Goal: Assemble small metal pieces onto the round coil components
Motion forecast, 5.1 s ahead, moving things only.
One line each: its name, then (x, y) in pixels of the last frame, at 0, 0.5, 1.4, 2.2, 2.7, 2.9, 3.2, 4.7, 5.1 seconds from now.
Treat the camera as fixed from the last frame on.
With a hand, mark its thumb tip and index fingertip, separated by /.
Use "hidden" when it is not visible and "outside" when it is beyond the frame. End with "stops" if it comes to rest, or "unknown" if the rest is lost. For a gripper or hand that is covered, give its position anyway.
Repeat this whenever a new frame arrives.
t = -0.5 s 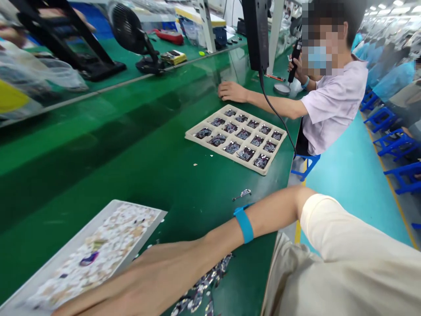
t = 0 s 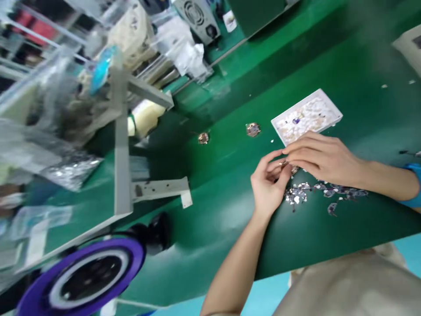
round copper coil component: (284, 165) (279, 165) (285, 169) (288, 172) (289, 172) (287, 170) (288, 171) (269, 170) (275, 174)
left hand: (293, 165)/(281, 152) (287, 162)/(277, 150) (289, 166)/(280, 170) (293, 170)/(283, 178) (292, 170)/(283, 178) (292, 171)/(282, 179) (292, 169)/(283, 178) (271, 165)/(270, 159) (288, 166)/(288, 165)
right hand: (292, 161)/(284, 165) (294, 158)/(290, 160) (294, 164)/(290, 167) (293, 163)/(291, 167) (291, 163)/(291, 164) (295, 165)/(295, 168) (295, 164)/(294, 164) (299, 185)/(301, 188) (292, 154)/(299, 151)

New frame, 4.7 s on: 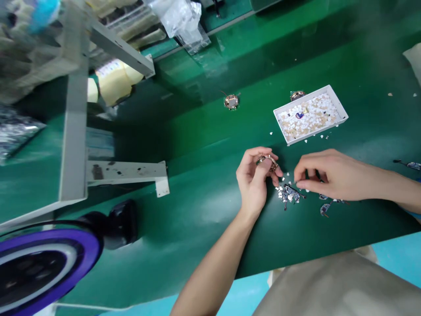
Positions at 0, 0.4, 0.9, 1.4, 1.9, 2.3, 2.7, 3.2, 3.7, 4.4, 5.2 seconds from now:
round copper coil component: (268, 163) (275, 168) (277, 169) (276, 171) (277, 174) (279, 170) (284, 159) (293, 171) (293, 164) (296, 164) (293, 160)
small dark metal piece with thin tail: hidden (299, 148) (292, 161) (293, 163) (293, 167) hidden hidden hidden (291, 157) (293, 157) (292, 145)
left hand: (272, 158)/(271, 152) (291, 161)/(290, 160) (292, 165)/(291, 160) (296, 170)/(292, 165) (293, 170)/(291, 171) (277, 146)/(283, 159) (296, 160)/(286, 149) (296, 169)/(306, 156) (297, 165)/(299, 146) (295, 162)/(300, 149) (298, 166)/(296, 143)
right hand: (299, 183)/(300, 186) (298, 149)/(305, 146) (301, 160)/(294, 162) (297, 162)/(297, 165) (298, 164)/(296, 169) (318, 126)/(314, 129) (301, 154)/(302, 154) (299, 160)/(300, 163) (299, 159)/(300, 160) (300, 160)/(301, 160) (300, 154)/(296, 155)

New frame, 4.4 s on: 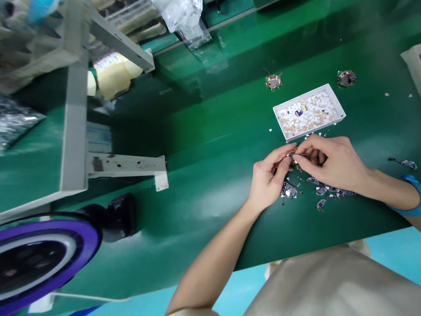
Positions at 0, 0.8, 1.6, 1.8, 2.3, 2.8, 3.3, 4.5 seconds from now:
small dark metal piece with thin tail: (291, 154) (290, 142) (291, 152) (291, 155) (289, 151) (288, 155) (293, 153) (289, 151)
left hand: (293, 159)/(298, 146) (296, 162)/(294, 140) (289, 160)/(293, 151) (286, 159)/(289, 149) (290, 159)/(288, 144) (292, 161)/(290, 147) (296, 164)/(293, 150) (287, 154)/(285, 150)
right hand: (298, 156)/(299, 156) (298, 151)/(294, 152) (296, 154)/(293, 152) (297, 155)/(301, 159) (291, 157)/(299, 161) (291, 157)/(302, 163) (289, 163)/(302, 158) (293, 155)/(295, 152)

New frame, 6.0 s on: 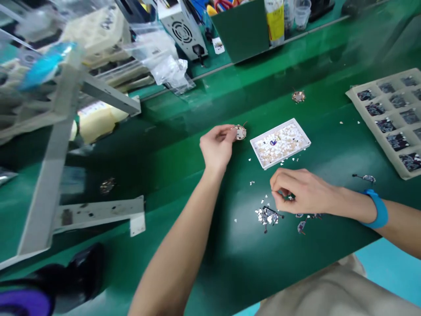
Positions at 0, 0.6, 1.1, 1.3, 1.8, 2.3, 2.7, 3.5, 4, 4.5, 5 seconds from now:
round copper coil component: (239, 133) (259, 118) stops
round copper coil component: (299, 97) (302, 96) (299, 94) (299, 94) (302, 87) (264, 192) (262, 205) (213, 196) (238, 197) (258, 207) (261, 204)
left hand: (234, 132)/(234, 130) (300, 99)/(300, 91) (282, 102)/(279, 98) (284, 104)/(286, 101) (300, 81)/(303, 87) (280, 191)/(270, 172) (269, 197)/(266, 187) (229, 184)/(218, 186) (251, 189)/(249, 182) (266, 202)/(263, 190) (267, 202)/(267, 189)
right hand: (277, 191)/(278, 198) (287, 151)/(284, 154) (301, 124)/(300, 135) (304, 122)/(301, 130) (314, 111)/(310, 121) (274, 163)/(284, 171) (266, 177)/(275, 181) (275, 179)/(274, 179) (279, 190)/(275, 191) (275, 198)/(265, 201) (276, 194)/(267, 198)

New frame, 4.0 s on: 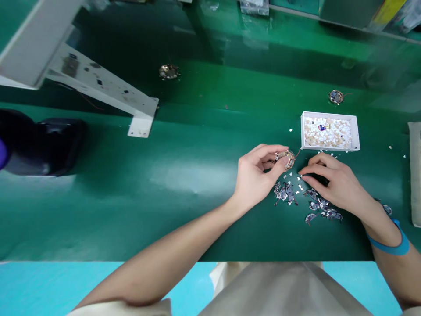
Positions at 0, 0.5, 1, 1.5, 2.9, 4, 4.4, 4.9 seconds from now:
round copper coil component: (285, 159) (297, 180) (298, 178) (298, 176) (302, 185) (299, 181) stops
left hand: (292, 160)/(290, 151) (300, 179)/(303, 167) (300, 179)/(307, 168) (302, 179)/(306, 165) (301, 186)/(313, 174) (299, 183)/(307, 174) stops
right hand: (306, 176)/(301, 174) (306, 180)/(303, 178) (306, 178)/(303, 176) (306, 175)/(302, 171) (306, 179)/(310, 175) (309, 177)/(307, 182) stops

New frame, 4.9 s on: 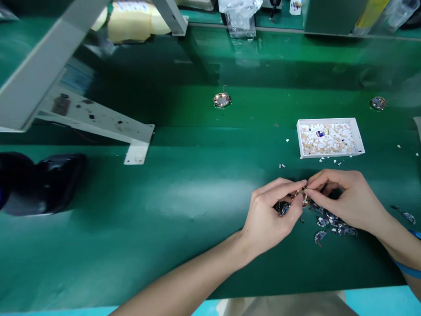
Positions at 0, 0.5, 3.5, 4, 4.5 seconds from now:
round copper coil component: (302, 195) (301, 194) (288, 189) (291, 190) (286, 193)
left hand: (302, 196)/(309, 186) (300, 191)/(307, 183) (316, 203)/(320, 193) (316, 205)/(311, 195) (314, 209)/(302, 204)

